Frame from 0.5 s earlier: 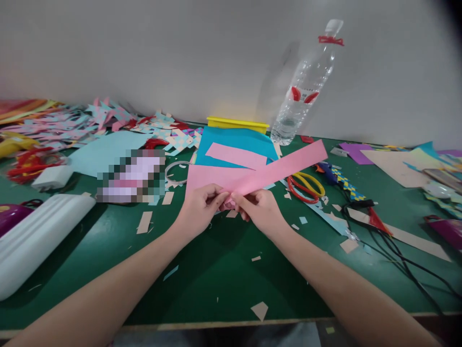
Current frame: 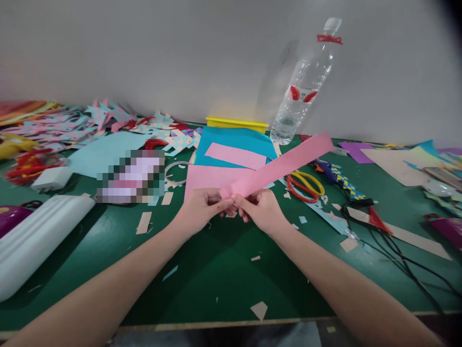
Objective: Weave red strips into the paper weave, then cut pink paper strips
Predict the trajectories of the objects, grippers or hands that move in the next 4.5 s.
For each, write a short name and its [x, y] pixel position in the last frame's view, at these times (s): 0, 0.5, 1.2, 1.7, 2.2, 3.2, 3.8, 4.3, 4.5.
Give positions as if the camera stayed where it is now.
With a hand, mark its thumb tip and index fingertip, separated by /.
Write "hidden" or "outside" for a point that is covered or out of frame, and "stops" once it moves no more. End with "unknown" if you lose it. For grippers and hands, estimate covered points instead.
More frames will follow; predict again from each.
long folded pink paper strip: [278, 170] [254, 175] [216, 258] [216, 260] [211, 260] [213, 254] [219, 256] [217, 250] [222, 247]
left hand: [236, 201]/[232, 208] [231, 200]/[228, 204] [238, 205]/[218, 216] [239, 205]/[212, 215] [235, 204]/[211, 215] [232, 199]/[213, 213] [227, 196]/[210, 209] [225, 192]/[209, 207] [220, 188]/[206, 203]
right hand: [233, 197]/[239, 213] [291, 154]/[293, 164] [239, 191]/[246, 199] [237, 192]/[247, 204] [237, 195]/[244, 207] [238, 193]/[236, 193] [229, 203]/[231, 207] [228, 203]/[238, 212] [226, 199]/[229, 214]

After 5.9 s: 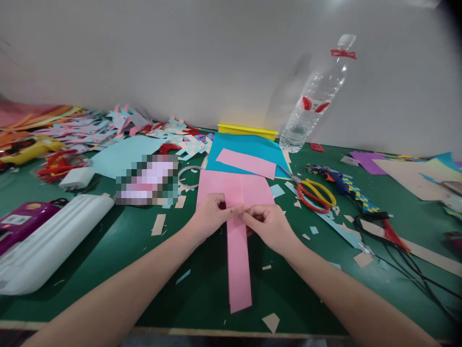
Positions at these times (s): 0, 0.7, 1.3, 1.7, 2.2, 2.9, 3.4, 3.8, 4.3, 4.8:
long folded pink paper strip: [238, 252] [236, 254] [246, 262] [233, 235] [237, 208] [235, 211] [233, 213] [216, 194] [217, 210] [207, 210]
left hand: [248, 208]/[240, 212] [244, 202]/[235, 213] [240, 198]/[230, 213] [222, 182]/[222, 186] [242, 201]/[230, 214] [243, 211]/[242, 211] [244, 208]/[239, 212] [225, 185]/[220, 195] [208, 174]/[211, 177] [194, 167]/[198, 174]
right hand: [240, 215]/[244, 228] [243, 221]/[249, 235] [245, 220]/[252, 232] [234, 227]/[237, 236] [242, 211]/[245, 219] [240, 217]/[244, 225] [238, 216]/[240, 224] [235, 222]/[241, 230] [238, 242]/[246, 248] [234, 251]/[240, 260]

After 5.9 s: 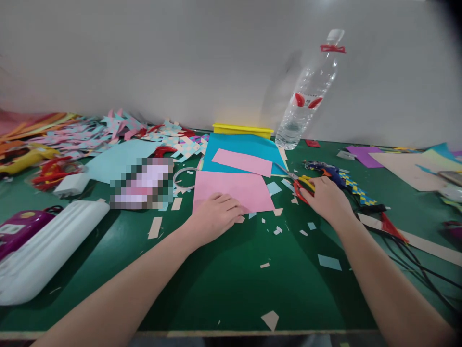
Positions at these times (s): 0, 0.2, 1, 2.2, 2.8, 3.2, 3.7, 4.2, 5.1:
long folded pink paper strip: [209, 220] [209, 220] [206, 236] [187, 234] [173, 245] [179, 262] [193, 216] [196, 211] [202, 209]
scissors with red and yellow handles: [300, 180] [300, 182] [300, 175] [286, 203] [283, 207] [283, 206] [285, 201] [283, 205] [276, 210]
left hand: [240, 218]/[244, 216] [238, 216]/[242, 219] [235, 210]/[241, 210] [223, 243]/[227, 225] [211, 240]/[221, 242] [210, 241]/[224, 244] [226, 204]/[237, 196] [233, 214]/[237, 202] [221, 205]/[247, 202]
right hand: [303, 188]/[310, 183] [301, 187]/[310, 183] [299, 189]/[308, 172] [290, 217]/[284, 194] [288, 221]/[280, 199] [289, 221]/[280, 198] [286, 216]/[285, 192] [289, 219]/[281, 198] [282, 221]/[271, 205]

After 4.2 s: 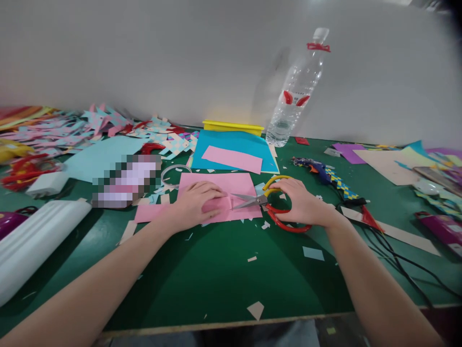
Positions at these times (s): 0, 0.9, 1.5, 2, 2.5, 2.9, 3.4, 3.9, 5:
long folded pink paper strip: [184, 208] [190, 207] [188, 207] [186, 208] [187, 210] [192, 205] [191, 207] [195, 206] [199, 208]
scissors with red and yellow handles: [270, 200] [263, 205] [263, 207] [256, 207] [268, 205] [275, 198] [275, 199] [268, 203] [260, 205]
left hand: [221, 210]/[225, 199] [210, 202]/[235, 198] [210, 201]/[235, 198] [206, 201]/[229, 198] [212, 199]/[228, 194] [212, 199]/[215, 194] [213, 200]/[214, 197] [215, 194]/[215, 195] [219, 208]/[238, 201]
right hand: [276, 214]/[269, 193] [269, 216]/[259, 201] [271, 216]/[260, 201] [266, 218]/[253, 202] [276, 216]/[264, 196] [279, 212]/[274, 190] [277, 212]/[274, 193] [275, 215]/[268, 195] [270, 215]/[257, 199]

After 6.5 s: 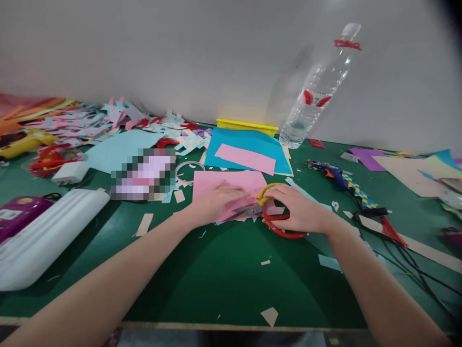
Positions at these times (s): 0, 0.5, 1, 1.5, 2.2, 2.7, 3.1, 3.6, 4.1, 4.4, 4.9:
long folded pink paper strip: [217, 205] [221, 206] [226, 201] [225, 202] [226, 202] [226, 202] [226, 202] [227, 201] [230, 200] [235, 197] [234, 197]
scissors with red and yellow handles: [266, 209] [275, 208] [276, 205] [274, 208] [268, 208] [265, 207] [266, 208] [258, 207] [264, 208] [274, 206] [267, 205]
large pink paper sheet: [230, 194] [234, 193] [237, 191] [237, 191] [237, 190] [236, 190] [236, 190] [236, 190] [238, 190] [243, 190] [242, 189]
left hand: [233, 204]/[248, 197] [227, 201]/[235, 199] [230, 201]/[249, 196] [224, 202]/[249, 189] [228, 200]/[248, 193] [231, 199]/[246, 196] [232, 199]/[246, 196] [233, 202]/[247, 197] [224, 182]/[239, 181] [223, 192]/[235, 190] [222, 196]/[240, 194]
right hand: [272, 221]/[261, 203] [284, 219]/[272, 203] [284, 217]/[273, 201] [282, 218]/[270, 202] [276, 219]/[265, 203] [271, 219]/[260, 202] [273, 220]/[261, 203] [264, 221]/[255, 206] [272, 220]/[261, 205] [283, 218]/[271, 202] [271, 216]/[263, 200]

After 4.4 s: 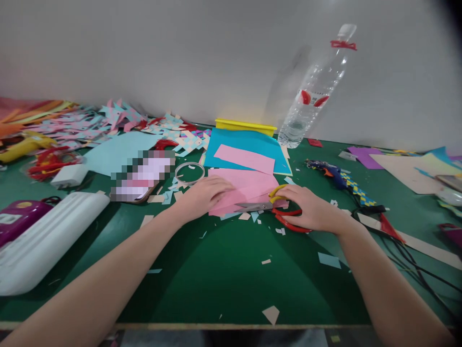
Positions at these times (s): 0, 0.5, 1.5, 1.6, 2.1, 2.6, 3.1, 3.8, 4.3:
scissors with red and yellow handles: [274, 205] [267, 205] [267, 206] [270, 205] [268, 202] [264, 204] [266, 206] [259, 208] [255, 210]
left hand: [223, 192]/[235, 190] [222, 197]/[240, 194] [228, 205]/[242, 194] [226, 203]/[241, 194] [224, 195]/[235, 191] [225, 198]/[240, 196] [224, 198]/[239, 199] stops
right hand: [283, 217]/[271, 202] [272, 215]/[263, 200] [274, 217]/[265, 203] [276, 216]/[267, 201] [275, 212]/[265, 196] [272, 214]/[261, 200] [274, 215]/[262, 201] [264, 220]/[255, 206] [260, 221]/[251, 208]

